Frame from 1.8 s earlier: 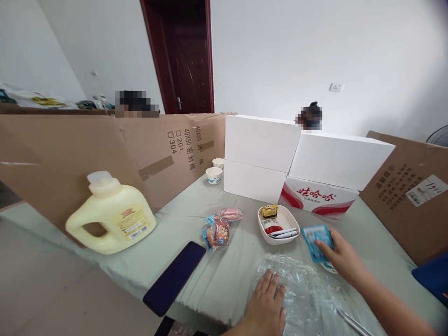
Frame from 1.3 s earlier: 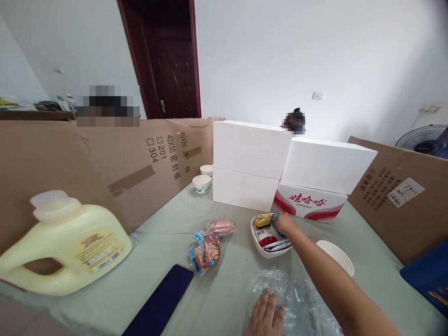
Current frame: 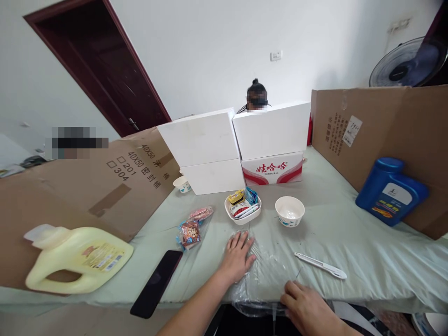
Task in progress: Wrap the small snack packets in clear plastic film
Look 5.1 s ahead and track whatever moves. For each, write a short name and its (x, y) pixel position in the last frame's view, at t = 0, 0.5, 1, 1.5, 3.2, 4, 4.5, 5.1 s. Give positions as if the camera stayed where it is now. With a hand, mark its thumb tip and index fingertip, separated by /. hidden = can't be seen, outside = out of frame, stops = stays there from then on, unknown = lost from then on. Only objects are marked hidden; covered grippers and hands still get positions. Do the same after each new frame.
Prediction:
clear plastic film sheet: (262, 277) (255, 280) (245, 270) (260, 274) (254, 250) (255, 247) (251, 248) (253, 257)
left hand: (253, 255)/(254, 238) (253, 260)/(254, 238) (226, 249)/(226, 237) (249, 265)/(248, 241) (219, 245)/(219, 234) (251, 260)/(252, 237) (246, 257)/(242, 234) (216, 281)/(224, 275)
right hand: (291, 311)/(284, 309) (256, 273)/(246, 269) (256, 258)/(263, 236) (268, 256)/(275, 235) (279, 234)/(281, 235) (280, 232)/(279, 229) (257, 251)/(259, 231) (287, 291)/(280, 272)

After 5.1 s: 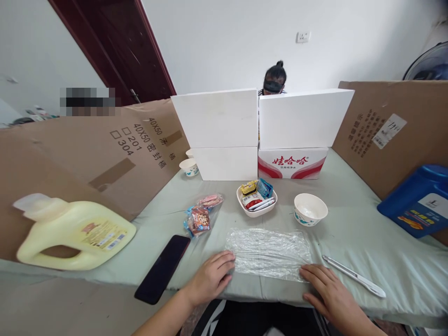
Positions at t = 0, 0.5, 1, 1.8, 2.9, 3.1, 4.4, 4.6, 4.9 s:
clear plastic film sheet: (269, 253) (268, 253) (270, 248) (273, 250) (281, 275) (270, 263) (265, 253) stops
left hand: (228, 274)/(238, 269) (229, 259)/(234, 262) (235, 237)/(239, 237) (264, 257)/(259, 232) (273, 278)/(278, 275) (271, 291)/(280, 291) (254, 235)/(257, 227) (255, 235)/(259, 236) (257, 235)/(263, 236)
right hand: (305, 293)/(297, 272) (307, 279)/(301, 280) (298, 244)/(300, 249) (289, 273)/(295, 244) unknown

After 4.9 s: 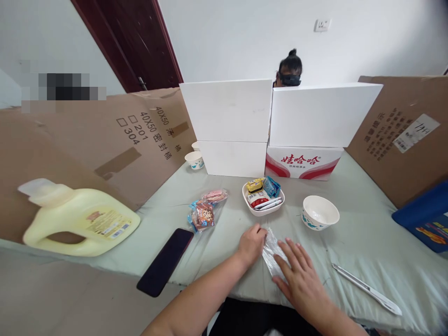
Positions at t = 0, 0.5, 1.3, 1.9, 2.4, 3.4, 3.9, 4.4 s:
clear plastic film sheet: (273, 254) (276, 258) (272, 257) (276, 255) (278, 272) hidden hidden hidden
clear plastic film sheet: (204, 216) (204, 216) (204, 216) (204, 216) (204, 216) (204, 216) (226, 219) (238, 223)
red-brown snack packet: (204, 215) (204, 215) (204, 215) (204, 215) (204, 215) (204, 215) (228, 221) (237, 225)
left hand: (262, 235)/(268, 236) (276, 252)/(279, 246) (268, 252)/(279, 235) (271, 254)/(274, 250) (259, 240)/(268, 242) (232, 225)/(232, 215) (225, 228)/(227, 214) (232, 231)/(238, 221)
right hand: (277, 275)/(272, 257) (281, 298)/(272, 272) (276, 251)/(272, 251) (289, 245)/(285, 242) (283, 275)/(279, 276) (329, 224)/(326, 218) unknown

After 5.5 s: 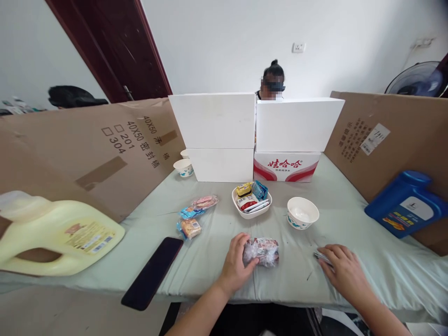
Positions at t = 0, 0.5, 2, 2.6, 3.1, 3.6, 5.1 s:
clear plastic film sheet: (261, 252) (249, 253) (245, 276) (247, 270) (239, 268) (244, 264) (257, 268)
red-brown snack packet: (261, 253) (249, 255) (248, 258) (244, 249) (236, 228) hidden (263, 193)
left hand: (254, 257)/(250, 238) (221, 242)/(217, 235) (235, 260)/(249, 246) (238, 259)/(250, 245) (239, 235)/(242, 226) unknown
right hand: (316, 258)/(314, 251) (290, 253)/(287, 252) (261, 270)/(258, 246) (261, 271)/(257, 254) (260, 271)/(256, 255) (262, 271)/(257, 256) (266, 249)/(264, 237)

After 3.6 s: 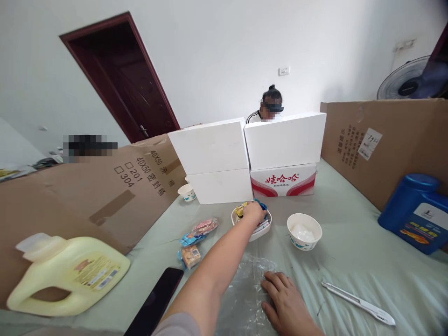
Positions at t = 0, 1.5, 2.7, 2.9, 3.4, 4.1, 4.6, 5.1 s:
clear plastic film sheet: (245, 297) (260, 301) (259, 296) (259, 304) (259, 283) (256, 280) (265, 283) (250, 282)
right hand: (265, 305)/(259, 285) (268, 276)/(266, 261) outside outside (291, 271)/(294, 258) (291, 267)/(294, 260) (296, 263)/(297, 256) (267, 283)/(269, 258)

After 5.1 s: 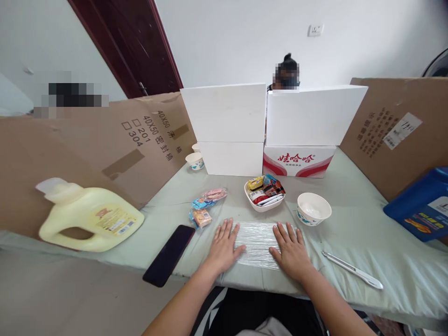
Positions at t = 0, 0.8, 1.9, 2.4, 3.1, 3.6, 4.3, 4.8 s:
clear plastic film sheet: (256, 245) (264, 247) (264, 240) (264, 238) (274, 248) (269, 243) (269, 247) (273, 246)
left hand: (244, 246)/(239, 224) (227, 264)/(238, 259) (233, 227)/(233, 226) (253, 245)/(251, 226) (283, 297)/(291, 284) (273, 268)/(259, 228) (265, 249)/(264, 235) (262, 228)/(264, 220)
right hand: (272, 248)/(275, 228) (299, 278)/(294, 262) (298, 238)/(297, 234) (274, 255)/(280, 232) (319, 312)/(311, 308) (271, 228)/(270, 227) (267, 229)/(268, 229) (273, 229)/(273, 222)

